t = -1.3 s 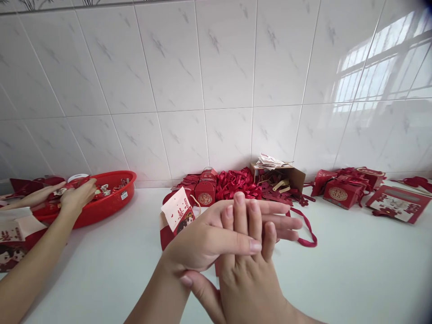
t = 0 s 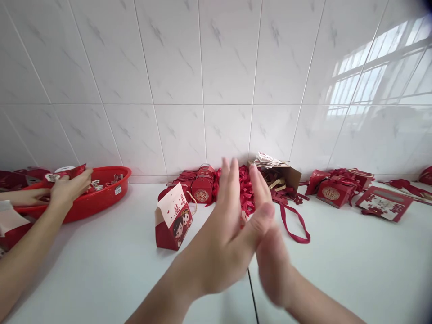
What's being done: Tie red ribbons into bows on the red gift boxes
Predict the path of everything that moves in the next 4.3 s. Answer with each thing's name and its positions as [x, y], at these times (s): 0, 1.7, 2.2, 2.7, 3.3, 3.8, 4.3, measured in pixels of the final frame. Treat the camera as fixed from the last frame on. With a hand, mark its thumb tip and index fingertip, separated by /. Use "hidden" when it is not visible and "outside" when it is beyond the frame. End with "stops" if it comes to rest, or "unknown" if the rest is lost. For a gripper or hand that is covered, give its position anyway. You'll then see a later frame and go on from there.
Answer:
red cube gift box: [241, 241] [241, 241] [241, 241] [241, 241] [235, 240] stops
red satin ribbon: [297, 229] [297, 229] [297, 229] [296, 224] [324, 247] [302, 264] [299, 260]
left hand: [270, 213]/[252, 163] [198, 155]/[188, 194] [206, 159]/[208, 151] [232, 217]/[225, 202] unknown
right hand: [265, 225]/[251, 171] [328, 162]/[334, 184] [307, 165]/[286, 169] [283, 190]/[282, 192] [358, 163]/[356, 171] [266, 215]/[273, 223] [260, 212]/[268, 219]

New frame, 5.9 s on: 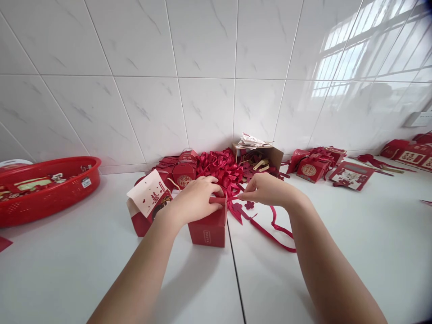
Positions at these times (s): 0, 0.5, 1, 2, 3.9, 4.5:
red cube gift box: [208, 226] [209, 227] [208, 227] [209, 228] [216, 229] [215, 228]
red satin ribbon: [275, 236] [274, 236] [273, 234] [267, 230] [222, 199] [222, 208]
left hand: [220, 203]/[223, 200] [223, 203]/[225, 205] [223, 201]/[227, 205] [220, 198]/[222, 204] [215, 201]/[215, 199] [196, 208]/[198, 197]
right hand: [241, 198]/[259, 201] [240, 199]/[254, 207] [237, 200]/[252, 205] [234, 201]/[251, 207] [217, 175]/[218, 186] [209, 195]/[211, 199]

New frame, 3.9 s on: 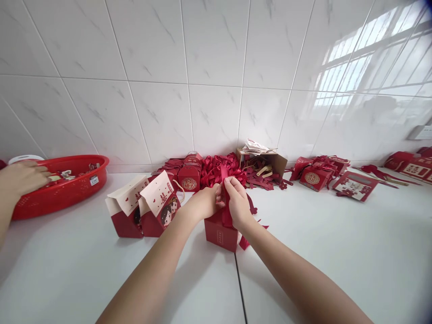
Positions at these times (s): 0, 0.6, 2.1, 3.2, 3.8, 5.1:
red cube gift box: [222, 231] [222, 230] [225, 221] [231, 279] stops
red satin ribbon: [228, 202] [229, 211] [250, 235] [261, 267] [252, 255] [243, 243]
left hand: [220, 204]/[220, 202] [202, 210]/[203, 200] [219, 196]/[219, 197] [203, 270]/[187, 280] [189, 259]/[166, 268] [169, 264]/[160, 264]
right hand: [224, 179]/[224, 189] [215, 198]/[217, 202] [241, 191]/[242, 196] [255, 261]/[278, 264] [273, 254]/[277, 260] [329, 230]/[316, 231]

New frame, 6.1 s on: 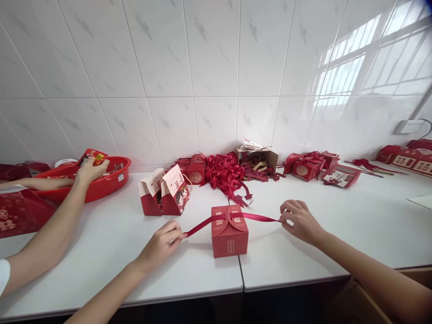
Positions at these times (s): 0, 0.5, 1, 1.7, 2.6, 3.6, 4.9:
red satin ribbon: [236, 216] [238, 209] [235, 205] [241, 203] [241, 173] [218, 178] [232, 212]
left hand: [182, 233]/[182, 244] [188, 236]/[192, 227] [203, 238]/[206, 223] [185, 187]/[182, 186] [218, 143]/[224, 155] [210, 166]/[210, 182] [208, 210]/[206, 211]
right hand: [283, 217]/[283, 223] [283, 219]/[270, 206] [249, 232]/[241, 218] [268, 181]/[267, 185] [243, 144]/[237, 150] [238, 177]/[225, 175] [252, 201]/[247, 203]

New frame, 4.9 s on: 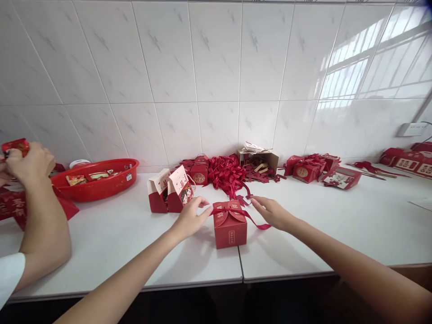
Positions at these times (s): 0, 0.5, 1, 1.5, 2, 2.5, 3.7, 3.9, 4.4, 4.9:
red cube gift box: [230, 225] [232, 224] [235, 230] [231, 232] [230, 231] [232, 227] [322, 180] [323, 176] stops
red satin ribbon: [233, 209] [233, 209] [230, 207] [229, 210] [229, 210] [229, 209] [322, 174] [325, 166] stops
dark red handle strap with flower ends: [247, 190] [247, 190] [247, 190] [247, 190] [247, 190] [247, 190] [247, 190] [247, 190] [246, 187] [239, 171]
left hand: [211, 206]/[209, 207] [218, 209]/[210, 212] [225, 205]/[229, 215] [222, 212]/[232, 210] [225, 213]/[228, 216] [221, 203]/[216, 212] [216, 217]/[215, 204] [218, 221]/[218, 208] [216, 220]/[217, 210] [216, 200]/[218, 196]
right hand: [252, 199]/[248, 202] [243, 204]/[244, 201] [239, 199]/[246, 209] [231, 214]/[235, 217] [237, 218]/[238, 218] [242, 207]/[249, 208] [296, 200]/[296, 185] [271, 209]/[271, 202] [252, 200]/[244, 192] [238, 171]/[235, 170]

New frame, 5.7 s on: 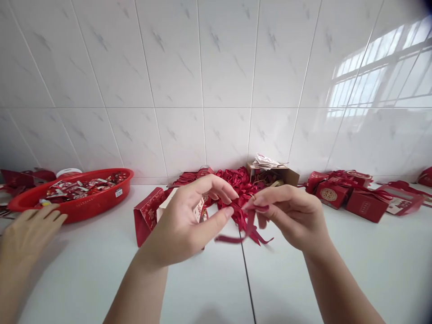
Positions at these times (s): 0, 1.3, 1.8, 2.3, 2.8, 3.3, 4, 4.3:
dark red handle strap with flower ends: [243, 234] hidden [236, 221] [249, 247] [248, 248] [257, 261] [254, 245] [253, 243]
red patterned gift bag with gold characters: [148, 216] [149, 222] [204, 198] [238, 224] [247, 211] [249, 206] [242, 206] [243, 202]
left hand: [234, 208]/[239, 204] [158, 208]/[147, 203] [195, 178]/[182, 160] [228, 189]/[221, 193] [236, 197]/[235, 196] [240, 210]/[242, 205] [238, 204]/[239, 199] [241, 203]/[245, 201]
right hand: [262, 209]/[258, 209] [302, 224]/[298, 226] [279, 199]/[288, 200] [267, 204]/[271, 202] [257, 202]/[254, 206] [253, 208]/[284, 168] [262, 201]/[266, 198] [262, 200]/[261, 200]

